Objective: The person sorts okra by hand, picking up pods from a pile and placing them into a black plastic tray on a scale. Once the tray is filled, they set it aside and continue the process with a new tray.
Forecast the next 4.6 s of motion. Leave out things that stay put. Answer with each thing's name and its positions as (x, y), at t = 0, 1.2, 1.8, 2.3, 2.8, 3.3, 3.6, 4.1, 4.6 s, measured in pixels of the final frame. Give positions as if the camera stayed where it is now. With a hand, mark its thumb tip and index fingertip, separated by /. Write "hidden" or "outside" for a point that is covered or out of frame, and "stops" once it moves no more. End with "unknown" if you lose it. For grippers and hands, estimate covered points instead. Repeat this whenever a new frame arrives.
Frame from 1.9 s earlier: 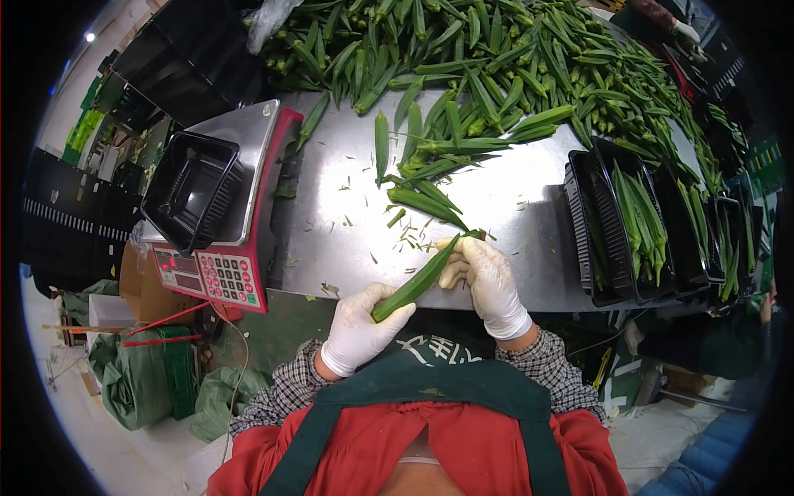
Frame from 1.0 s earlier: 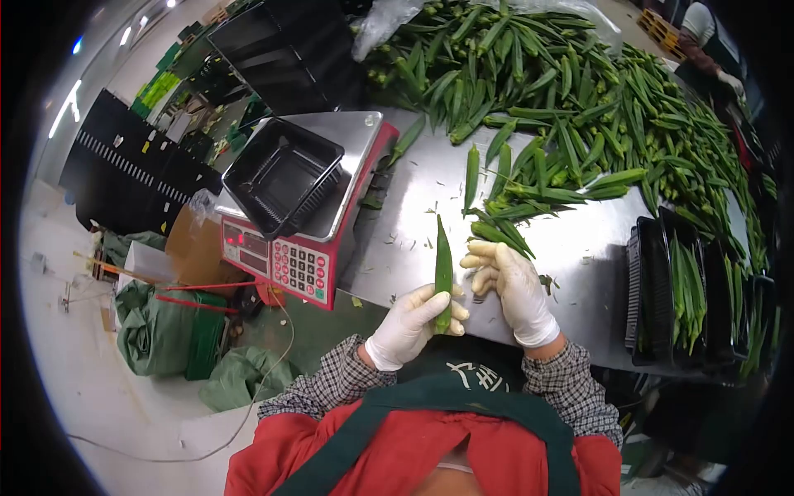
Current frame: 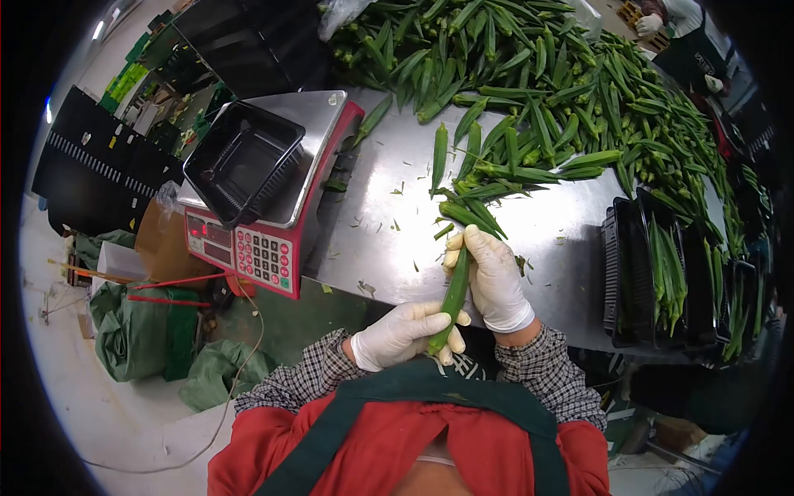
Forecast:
bunch of okra pods: (455, 291) (448, 297) (435, 276) (377, 255) (390, 248) (390, 242) (396, 232) (387, 239) (387, 238)
left hand: (445, 315)/(467, 321) (430, 308)/(465, 324) (431, 305)/(451, 296) (406, 266)/(413, 273) (416, 254)/(442, 260) (399, 246)/(424, 234) (389, 224)/(433, 220) (385, 244)/(414, 233) (398, 251)/(419, 235)
right hand: (473, 228)/(449, 243) (471, 233)/(448, 249) (500, 209)/(472, 215) (512, 190)/(512, 171) (524, 214)/(516, 182) (519, 151)/(522, 137) (472, 222)/(460, 202) (496, 193)/(494, 186) (507, 212)/(510, 203)

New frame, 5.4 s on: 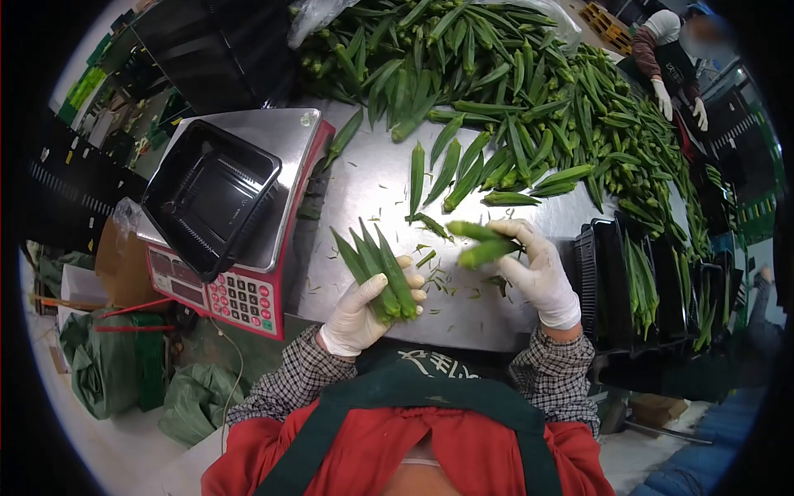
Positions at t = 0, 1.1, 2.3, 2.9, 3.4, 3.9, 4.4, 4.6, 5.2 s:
bunch of okra pods: (381, 275) (376, 282) (380, 262) (204, 195) (217, 192) stops
bunch of okra pods: hidden hidden hidden hidden (461, 166) (341, 253) (360, 245) (354, 247) (370, 248)
left hand: (377, 277)/(406, 262) (377, 312)/(403, 274) (367, 286)/(396, 239) (182, 178)/(206, 172) (374, 276)/(375, 234) (366, 261)/(372, 265) (380, 254)/(390, 248) (375, 252)/(383, 240) (380, 257)/(384, 231)
right hand: (501, 261)/(490, 233) (474, 292)/(454, 280) (429, 309)/(402, 280) (465, 254)/(461, 225) (453, 165)/(450, 148) (418, 185)/(413, 171) (443, 148)/(441, 139) (434, 151)/(432, 134) (463, 155)/(463, 139)

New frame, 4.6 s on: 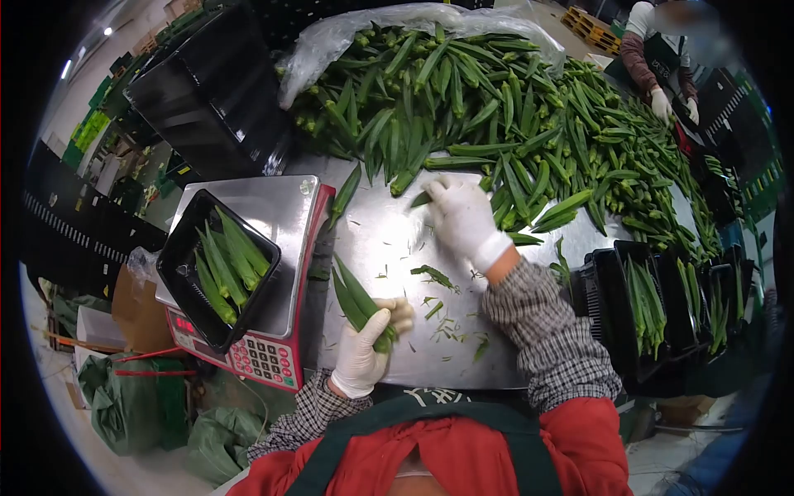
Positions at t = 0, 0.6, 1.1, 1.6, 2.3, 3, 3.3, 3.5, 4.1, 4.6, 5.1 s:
black plastic tray: (218, 267) (218, 267) (218, 267) (218, 267) (218, 267) (218, 267) (218, 267) (218, 267) (218, 266) (268, 280) (664, 301)
bunch of okra pods: (363, 308) (378, 307) (373, 310) (372, 309) (384, 315) (186, 293) (196, 301) (196, 301) (218, 274) (274, 285) (669, 309)
left hand: (382, 313)/(389, 300) (387, 318)/(390, 291) (384, 321)/(393, 296) (382, 319)/(391, 299) (365, 319)/(401, 300) (176, 288)/(147, 255) (115, 300)/(107, 262) (134, 294)/(125, 254) (152, 256)/(144, 236) (198, 232)/(210, 228) (648, 212)/(646, 218)
right hand: (431, 206)/(428, 189) (461, 204)/(458, 188) (470, 168)/(467, 159) (441, 230)/(439, 229) (529, 403)/(533, 389) (464, 384)/(457, 370) (470, 377)/(464, 365) (465, 375)/(459, 361) (464, 366)/(459, 353) (479, 375)/(478, 363) (535, 386)/(533, 372)

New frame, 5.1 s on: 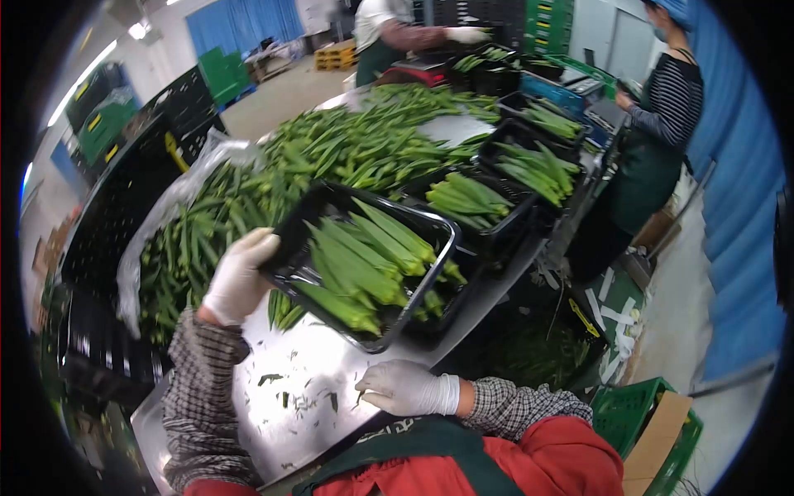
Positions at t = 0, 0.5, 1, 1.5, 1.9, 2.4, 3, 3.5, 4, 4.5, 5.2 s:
black plastic tray: (360, 263) (414, 263) (413, 262) (435, 245) (453, 221) (476, 191) (447, 208) (443, 210) (443, 202) stops
bunch of okra pods: (362, 267) (420, 263) (420, 262) (440, 246) (458, 222) (481, 189) (450, 208) (445, 216) (442, 204) stops
stack of okra-filled black trays: (428, 304) (428, 304) (428, 304) (430, 289) (440, 263) (463, 225) (457, 233) (455, 240) (460, 239) (462, 239) (453, 242)
left hand: (274, 236)/(289, 234) (332, 230)/(331, 225) (351, 318)/(378, 332) (392, 278)/(427, 282) (418, 248)/(447, 261) (454, 207)/(471, 232) (436, 234)/(440, 245) (429, 243)/(432, 242) (419, 224)/(420, 220) (430, 236)/(434, 241) (418, 236)/(420, 241)
right hand: (368, 399)/(361, 390) (388, 395)/(382, 387) (466, 228)/(482, 175) (481, 224)/(490, 210) (498, 191)/(504, 183) (519, 160)/(526, 158) (474, 178)/(473, 155) (475, 195)/(479, 175) (483, 188)/(485, 181) (494, 175)/(487, 173) (484, 181)/(485, 175)

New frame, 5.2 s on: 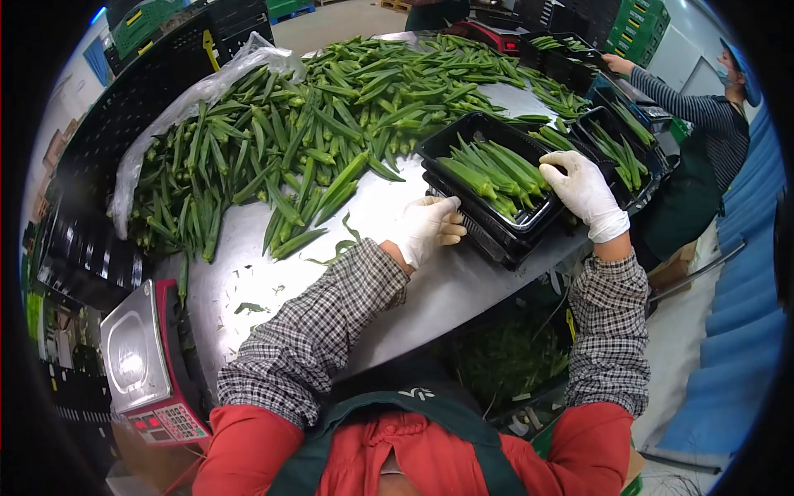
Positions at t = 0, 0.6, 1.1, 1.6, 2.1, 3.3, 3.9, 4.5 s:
left hand: (456, 200)/(455, 206) (458, 187)/(478, 158) (501, 152)/(513, 135) (207, 75)/(208, 60) (54, 236)/(51, 245) (176, 170)/(162, 175) (206, 135)/(193, 148) (209, 134)/(200, 145)
right hand: (547, 166)/(547, 160) (523, 278)/(521, 274) (414, 295)/(420, 299) (413, 292)/(412, 291) (402, 283)/(398, 274) (392, 282)/(395, 247) (353, 261)/(352, 227) (250, 128)/(277, 103)

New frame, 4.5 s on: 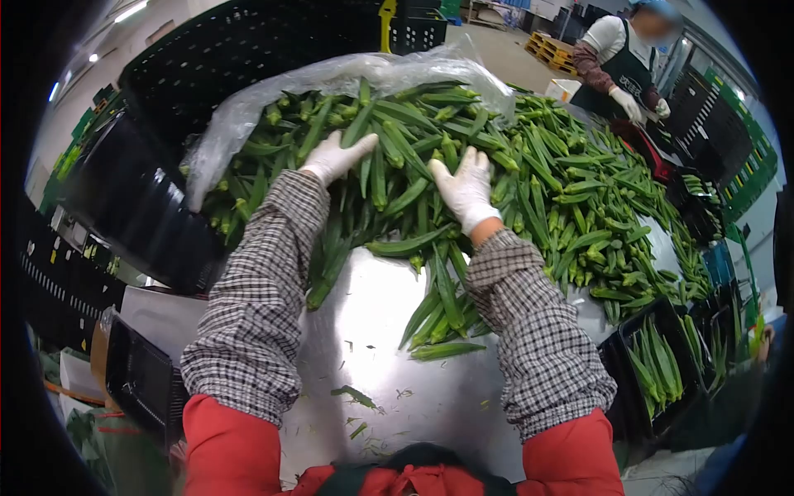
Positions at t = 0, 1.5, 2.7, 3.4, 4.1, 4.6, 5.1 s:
large handful of okra pods: (395, 167) (443, 302) (392, 331) stops
pair of okra pods: hidden hidden (327, 455) (353, 461) (342, 455) (349, 460) (349, 459)
left hand: (374, 138)/(347, 138) (433, 308)/(405, 267) (307, 446)/(339, 434) (327, 455)/(373, 447) (340, 461)/(364, 442) (348, 466)/(372, 450) (348, 465)/(367, 455)
right hand: (433, 164)/(473, 147) (484, 291)/(480, 272) (442, 367)/(416, 348) (354, 459)/(351, 444) (366, 466)/(361, 435) (388, 461)/(375, 442) (409, 462)/(410, 456)

